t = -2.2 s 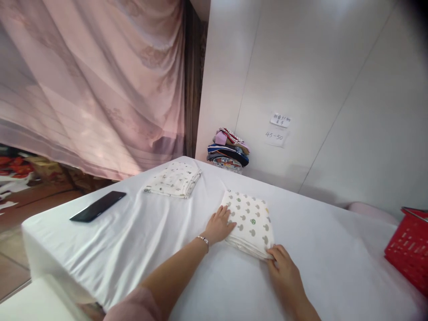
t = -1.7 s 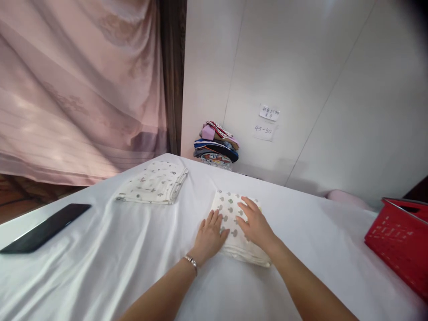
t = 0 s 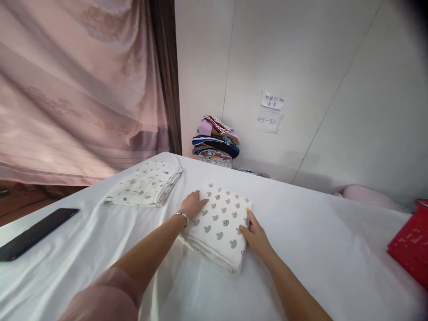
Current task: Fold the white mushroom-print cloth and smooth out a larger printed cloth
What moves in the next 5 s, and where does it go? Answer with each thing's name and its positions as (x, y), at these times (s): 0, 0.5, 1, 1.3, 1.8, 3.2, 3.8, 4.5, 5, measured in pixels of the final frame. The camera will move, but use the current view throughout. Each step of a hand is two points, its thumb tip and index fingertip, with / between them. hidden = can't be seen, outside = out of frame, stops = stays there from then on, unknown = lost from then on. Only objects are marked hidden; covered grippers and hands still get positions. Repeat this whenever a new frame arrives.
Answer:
white mushroom-print cloth: (220, 224) (215, 218) (217, 220) (215, 222) (218, 222) (230, 220) (227, 216) stops
left hand: (209, 198)/(203, 192) (242, 260)/(244, 234) (240, 274)/(249, 243) unknown
right hand: (244, 224)/(250, 209) (253, 208)/(252, 198) (255, 204)/(250, 198) (257, 205)/(252, 198) (255, 204)/(251, 200) (263, 211)/(256, 201) (262, 208)/(257, 199) (263, 208)/(258, 202) (264, 207)/(258, 204)

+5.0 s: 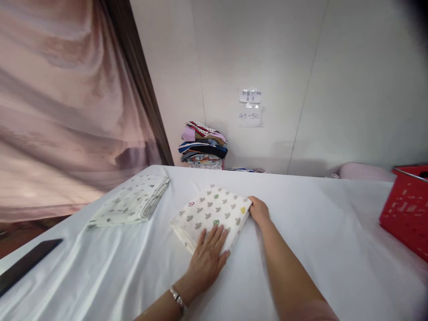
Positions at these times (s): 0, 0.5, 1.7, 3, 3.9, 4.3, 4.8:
white mushroom-print cloth: (212, 218) (216, 225) (210, 224) (202, 230) stops
left hand: (226, 253)/(230, 232) (210, 293)/(217, 261) (187, 220)/(185, 218) (160, 237)/(159, 233) (164, 255)/(161, 260) (169, 242)/(163, 247) (172, 239)/(166, 245)
right hand: (251, 205)/(245, 202) (252, 208)/(246, 203) (229, 210)/(229, 202) (214, 218)/(213, 204) (203, 252)/(189, 253) (201, 255)/(190, 251) (197, 257)/(191, 250)

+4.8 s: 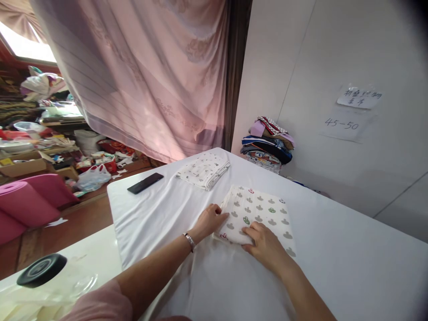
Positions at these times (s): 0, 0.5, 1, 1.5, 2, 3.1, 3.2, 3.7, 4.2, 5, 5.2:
left hand: (227, 214)/(221, 216) (228, 211)/(225, 209) (226, 209)/(223, 214) (224, 211)/(222, 214) (228, 206)/(224, 211) (232, 194)/(228, 200) (231, 192)/(228, 198) (233, 188)/(229, 193) (236, 187)/(232, 193) (221, 224)/(214, 229) (218, 220)/(212, 231)
right hand: (247, 244)/(241, 234) (246, 244)/(243, 236) (246, 244)/(241, 234) (247, 237)/(255, 247) (247, 237)/(251, 245) (266, 227)/(264, 229) (267, 226)/(264, 230) (266, 226)/(264, 230) (267, 226)/(264, 228) (273, 225)/(274, 215) (273, 224)/(273, 215)

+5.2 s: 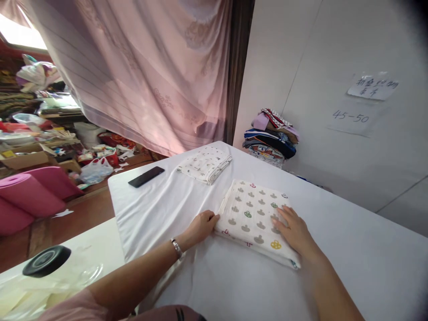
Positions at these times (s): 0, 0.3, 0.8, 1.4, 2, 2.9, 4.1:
left hand: (219, 214)/(214, 225) (219, 216)/(215, 221) (220, 221)/(215, 225) (218, 222)/(214, 226) (217, 220)/(215, 220) (227, 209)/(220, 209) (220, 210)/(219, 212)
right hand: (275, 219)/(275, 209) (253, 231)/(253, 218) (247, 240)/(247, 221) (249, 242)/(247, 222) (249, 242)/(247, 222) (249, 241)/(248, 221) (263, 225)/(263, 213)

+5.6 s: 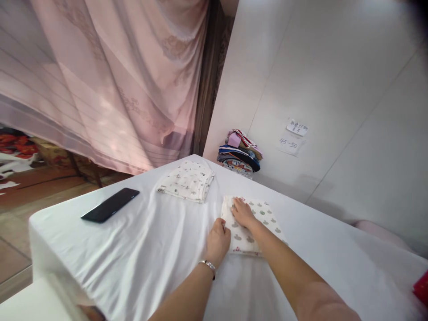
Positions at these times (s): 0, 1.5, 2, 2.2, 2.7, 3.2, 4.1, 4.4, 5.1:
white mushroom-print cloth: (251, 226) (253, 226) (270, 239) (271, 239) (274, 239) (272, 238) (274, 238) (273, 238) (283, 253)
left hand: (223, 230)/(225, 225) (223, 228)/(225, 224) (248, 257)/(250, 258) (244, 249)/(246, 251) (237, 242)/(242, 234) (236, 242)/(242, 234) (236, 242)/(241, 232) (236, 240)/(241, 229) (265, 290)/(283, 282)
right hand: (233, 209)/(232, 200) (284, 242)/(284, 237) (305, 243)/(305, 238) (284, 239)/(280, 230) (248, 245)/(247, 229) (238, 217)/(237, 210) (246, 237)/(242, 227) (266, 285)/(259, 253) (308, 292)/(290, 279)

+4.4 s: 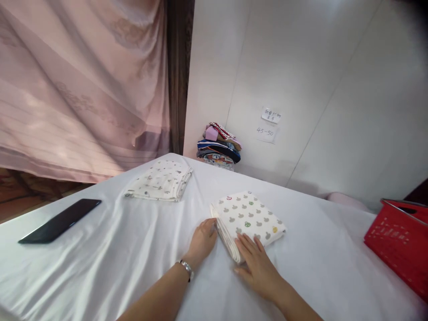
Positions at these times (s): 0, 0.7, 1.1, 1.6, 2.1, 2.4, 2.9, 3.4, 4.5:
white mushroom-print cloth: (247, 223) (255, 235) (255, 241) (261, 243) (257, 243) (256, 236) (258, 233) stops
left hand: (212, 232)/(218, 221) (238, 272)/(254, 261) (231, 218)/(225, 212) (236, 232)/(227, 225) (237, 205)/(229, 199) (233, 201)/(227, 195) (238, 228)/(229, 219) (240, 248)/(230, 233) (232, 249)/(230, 256)
right hand: (240, 267)/(234, 240) (277, 265)/(262, 257) (297, 252)/(294, 240) (284, 229)/(285, 219) (273, 210)/(276, 205) (268, 207)/(272, 202) (284, 241)/(285, 233) (292, 255)/(289, 251) (292, 257)/(290, 247)

